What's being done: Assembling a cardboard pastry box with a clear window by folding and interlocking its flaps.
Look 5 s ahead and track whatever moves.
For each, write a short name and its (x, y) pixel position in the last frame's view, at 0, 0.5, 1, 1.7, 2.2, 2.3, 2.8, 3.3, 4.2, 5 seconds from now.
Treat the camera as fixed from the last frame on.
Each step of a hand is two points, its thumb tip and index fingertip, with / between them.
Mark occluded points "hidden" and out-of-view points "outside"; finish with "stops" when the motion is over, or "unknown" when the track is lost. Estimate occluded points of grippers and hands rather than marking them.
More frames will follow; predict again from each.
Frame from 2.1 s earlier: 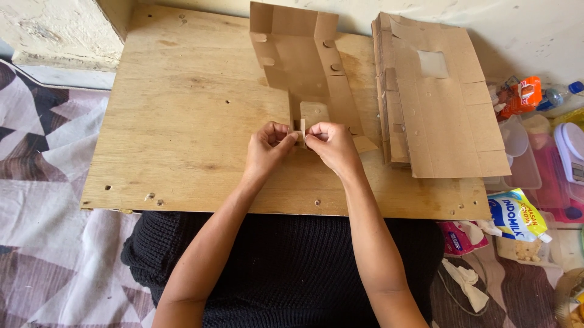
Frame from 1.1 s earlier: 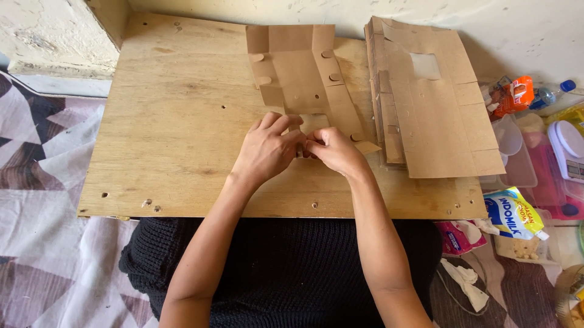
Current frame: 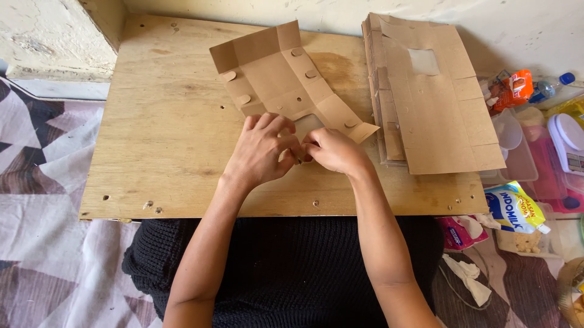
brown cardboard pastry box with window: (287, 98) (306, 96) (317, 100) (316, 100) (313, 101) (304, 101) (300, 97) (300, 102) (300, 102) (304, 98)
left hand: (289, 153)/(286, 151) (294, 150)/(287, 149) (291, 154)/(286, 138) (275, 149)/(277, 142) (273, 148)/(266, 153) (271, 149)/(263, 154) (274, 136)/(251, 118) (319, 158)/(316, 151) (305, 165)/(317, 142) (307, 167)/(311, 145)
right hand: (304, 150)/(305, 158) (292, 151)/(294, 146) (286, 145)/(284, 143) (290, 150)/(284, 146) (303, 132)/(302, 127) (322, 125)/(321, 121) (353, 152)/(350, 148) (335, 153)/(338, 148) (324, 151)/(336, 140) (319, 144)/(340, 138)

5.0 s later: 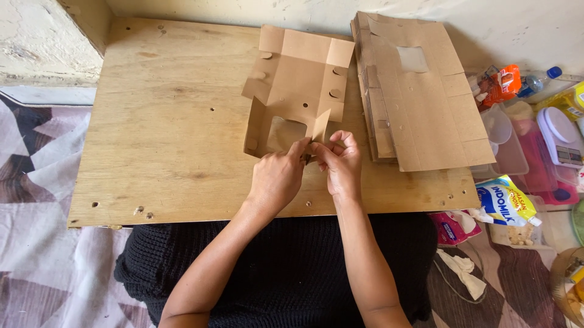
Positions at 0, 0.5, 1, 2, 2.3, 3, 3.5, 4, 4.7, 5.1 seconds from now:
brown cardboard pastry box with window: (295, 97) (283, 95) (279, 102) (268, 104) (276, 105) (282, 106) (278, 108) (281, 104) (281, 112) (287, 101)
left hand: (300, 167)/(303, 144) (296, 161)/(298, 138) (302, 160)/(304, 147) (295, 162)/(290, 163) (294, 163)/(290, 166) (296, 164)/(296, 164) (290, 165)/(295, 169) (228, 118)/(231, 108) (239, 125)/(235, 108) (242, 125)/(239, 110)
right hand: (312, 143)/(332, 136) (314, 148)/(319, 134) (310, 156)/(312, 144) (304, 165)/(308, 150) (302, 167)/(306, 152) (305, 166)/(308, 153) (303, 158)/(310, 147) (306, 161)/(313, 155) (299, 128)/(298, 127) (280, 123)/(267, 106)

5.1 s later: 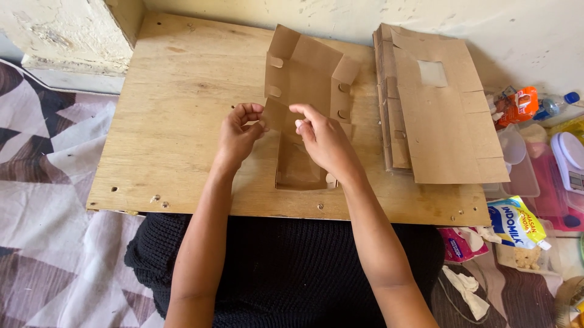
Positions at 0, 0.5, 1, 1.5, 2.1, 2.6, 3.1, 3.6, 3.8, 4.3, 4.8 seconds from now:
brown cardboard pastry box with window: (308, 105) (332, 112) (335, 120) (335, 125) (335, 131) (335, 134) (335, 133) (336, 134) (337, 134) (333, 134) (333, 139)
left hand: (262, 125)/(260, 110) (273, 137)/(275, 123) (295, 137)/(278, 120) (283, 150)/(281, 133) (285, 138)/(284, 134) (289, 142)/(289, 142) (285, 145)/(288, 137) (288, 146)/(289, 142) (286, 145)/(285, 142) (288, 144)/(290, 140) (286, 147)/(280, 115)
right hand: (302, 125)/(290, 108) (293, 119)/(302, 106) (294, 121)/(292, 116) (307, 116)/(307, 117) (305, 152)/(311, 134) (307, 154)/(305, 140) (313, 154)/(310, 139) (311, 154)/(306, 136) (312, 152)/(308, 134) (312, 148)/(305, 132) (309, 155)/(304, 132)

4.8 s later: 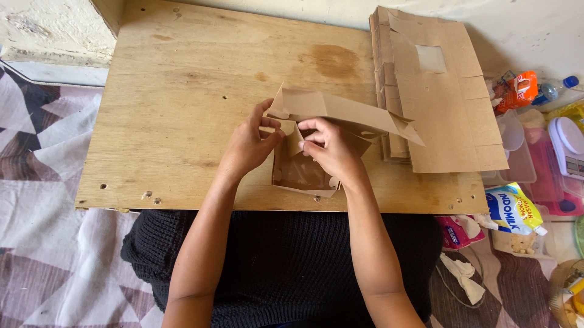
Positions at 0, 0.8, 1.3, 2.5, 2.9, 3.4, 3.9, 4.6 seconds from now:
brown cardboard pastry box with window: (328, 128) (323, 133) (324, 126) (328, 133) (314, 124) (291, 115) (275, 128) (286, 129)
left hand: (281, 137)/(273, 104) (278, 120)/(284, 114) (276, 121)/(280, 113) (295, 131)/(298, 112) (274, 123)/(276, 110) (231, 106)/(230, 109) (224, 100)/(215, 87) (294, 168)/(302, 150)
right hand: (304, 145)/(298, 122) (301, 138)/(294, 128) (285, 159)/(300, 139) (317, 126)/(314, 113) (308, 143)/(301, 121) (306, 143)/(288, 134) (321, 128)/(311, 132) (319, 140)/(327, 140)

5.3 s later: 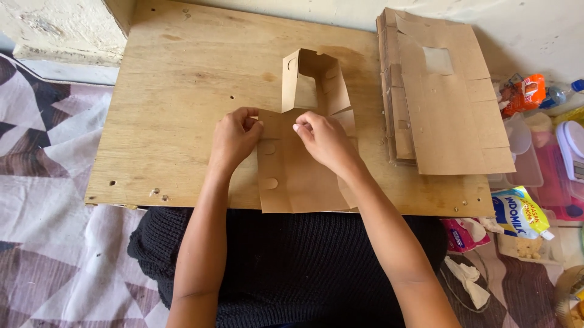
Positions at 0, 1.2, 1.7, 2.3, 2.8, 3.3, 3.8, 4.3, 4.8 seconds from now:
brown cardboard pastry box with window: (308, 129) (312, 128) (311, 130) (320, 132) (319, 128) (326, 127) (336, 130) (339, 139) (338, 139)
left hand: (259, 128)/(259, 116) (266, 134)/(282, 123) (269, 158)/(263, 155) (268, 136)/(267, 137) (278, 144)/(278, 130) (286, 140)/(286, 135) (287, 157)/(293, 140) (295, 142)/(291, 129) (298, 140)/(291, 128)
right hand: (298, 129)/(296, 126) (281, 120)/(290, 124) (299, 128)/(297, 121) (295, 152)/(299, 149) (291, 145)/(285, 142) (288, 129)/(292, 139) (305, 143)/(305, 150) (304, 150)/(314, 141) (302, 148)/(303, 149)

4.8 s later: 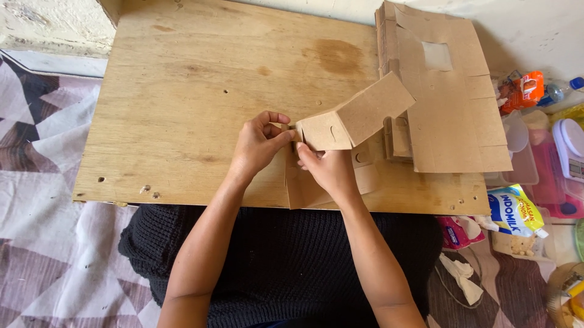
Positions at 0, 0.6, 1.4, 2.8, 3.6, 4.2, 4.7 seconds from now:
brown cardboard pastry box with window: (336, 135) (332, 136) (338, 143) (331, 143) (325, 141) (323, 131) (323, 143)
left hand: (295, 136)/(287, 124) (286, 133)/(282, 119) (294, 140)/(293, 120) (286, 142)/(282, 145) (282, 130)/(280, 116) (275, 123)/(273, 110) (275, 151)/(276, 137)
right hand: (299, 144)/(300, 145) (303, 147)/(295, 142) (311, 150)/(308, 146) (295, 142)/(297, 144) (283, 149)/(291, 156) (286, 161)/(286, 146) (274, 206)/(290, 163)

